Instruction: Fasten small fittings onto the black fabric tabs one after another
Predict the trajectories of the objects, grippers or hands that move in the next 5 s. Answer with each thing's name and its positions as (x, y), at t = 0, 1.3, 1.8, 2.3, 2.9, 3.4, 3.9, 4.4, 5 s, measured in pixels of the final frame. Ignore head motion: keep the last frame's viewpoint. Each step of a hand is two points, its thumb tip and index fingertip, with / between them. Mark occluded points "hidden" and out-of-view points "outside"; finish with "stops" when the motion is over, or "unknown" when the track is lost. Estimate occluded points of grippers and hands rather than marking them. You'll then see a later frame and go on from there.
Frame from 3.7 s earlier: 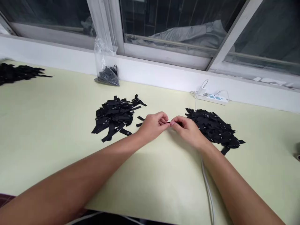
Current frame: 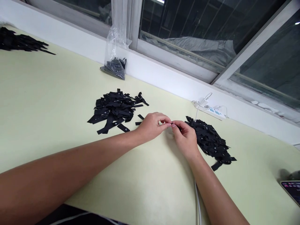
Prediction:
black fabric tab: (172, 124) (171, 125) (174, 126) (172, 126) (169, 123) (166, 124) (166, 124) (162, 122) (164, 122)

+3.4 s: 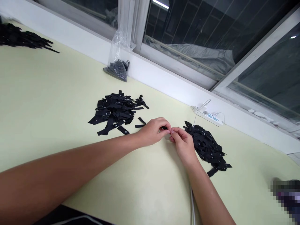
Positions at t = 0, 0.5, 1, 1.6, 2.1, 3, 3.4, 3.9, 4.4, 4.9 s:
black fabric tab: (166, 129) (166, 128) (162, 126) (164, 126) (165, 127) (165, 120) (168, 120) (175, 141) (169, 131) (169, 133)
left hand: (169, 131)/(171, 132) (167, 130)/(169, 131) (167, 130)/(166, 128) (167, 129)/(166, 127) (168, 129)/(167, 127) (166, 122)/(167, 120) (165, 123)/(167, 123) (172, 140)/(176, 147) (169, 131)/(171, 133) (167, 130)/(167, 131)
right hand: (171, 131)/(168, 132) (169, 129)/(166, 130) (168, 129)/(166, 129) (169, 129)/(166, 129) (169, 128)/(167, 130) (168, 134)/(166, 135) (169, 134)/(169, 137) (177, 128)/(177, 128) (173, 129)/(172, 130) (171, 129)/(168, 130)

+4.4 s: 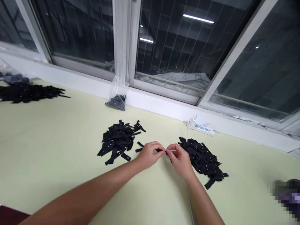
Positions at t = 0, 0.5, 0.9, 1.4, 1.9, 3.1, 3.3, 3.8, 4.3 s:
left hand: (165, 152)/(166, 153) (163, 151)/(163, 152) (161, 153)/(162, 152) (161, 153)/(161, 153) (160, 155)/(160, 155) (161, 152)/(160, 153) (162, 153)/(161, 153) (162, 157)/(162, 155) (162, 157)/(161, 153)
right hand: (167, 150)/(167, 150) (165, 150)/(164, 151) (161, 152)/(163, 151) (162, 153)/(164, 152) (161, 154)/(162, 153) (161, 151)/(160, 151) (162, 151)/(161, 152) (160, 158)/(161, 154) (160, 160)/(161, 155)

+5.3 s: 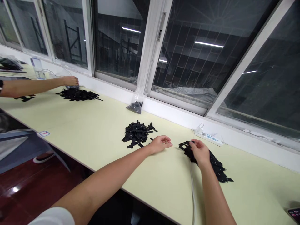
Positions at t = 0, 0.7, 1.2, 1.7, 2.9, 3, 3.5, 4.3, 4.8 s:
black fabric tab: (152, 139) (162, 142) (169, 145) (171, 147) (168, 147) stops
left hand: (172, 145)/(170, 142) (153, 138)/(158, 138) (166, 145)/(166, 147) (167, 146)/(167, 148) (166, 150)/(170, 151) (165, 150)/(170, 151) (166, 150)/(168, 153) (166, 149)/(171, 150) (166, 149)/(171, 149)
right hand: (190, 142)/(192, 142) (195, 144)/(197, 140) (177, 142)/(176, 142) (174, 142)/(170, 148) (169, 149)/(168, 145) stops

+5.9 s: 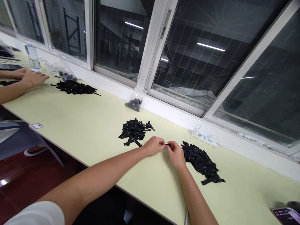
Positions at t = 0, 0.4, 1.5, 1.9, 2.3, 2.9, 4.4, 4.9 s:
black fabric tab: (168, 145) (169, 145) (171, 143) (188, 145) hidden hidden hidden hidden
right hand: (167, 145)/(167, 144) (167, 144)/(167, 146) (169, 143)/(169, 147) (189, 142)/(191, 146) (190, 144)/(190, 145) (177, 145)/(176, 146) (169, 152)/(167, 153) (166, 147)/(165, 148)

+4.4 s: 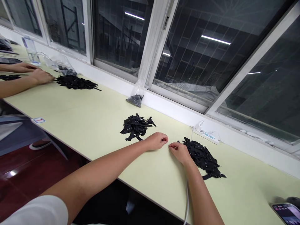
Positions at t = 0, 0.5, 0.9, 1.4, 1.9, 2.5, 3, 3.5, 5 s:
black fabric tab: (165, 139) (165, 141) (164, 139) (164, 138) (168, 139) (171, 139) (171, 138) (172, 139) (170, 136)
left hand: (165, 143)/(168, 144) (167, 142)/(168, 143) (163, 137)/(161, 137) (162, 137)/(162, 139) (166, 140)/(168, 140) (168, 141)/(169, 140) (169, 141)/(169, 139) (169, 141)/(169, 139) (170, 137)/(169, 136)
right hand: (171, 147)/(168, 148) (167, 143)/(166, 144) (175, 140)/(175, 142) (172, 141)/(172, 143) (170, 141)/(171, 141) (169, 141)/(170, 142) (170, 139)/(173, 139) (170, 140)/(174, 137) (175, 138)/(176, 138)

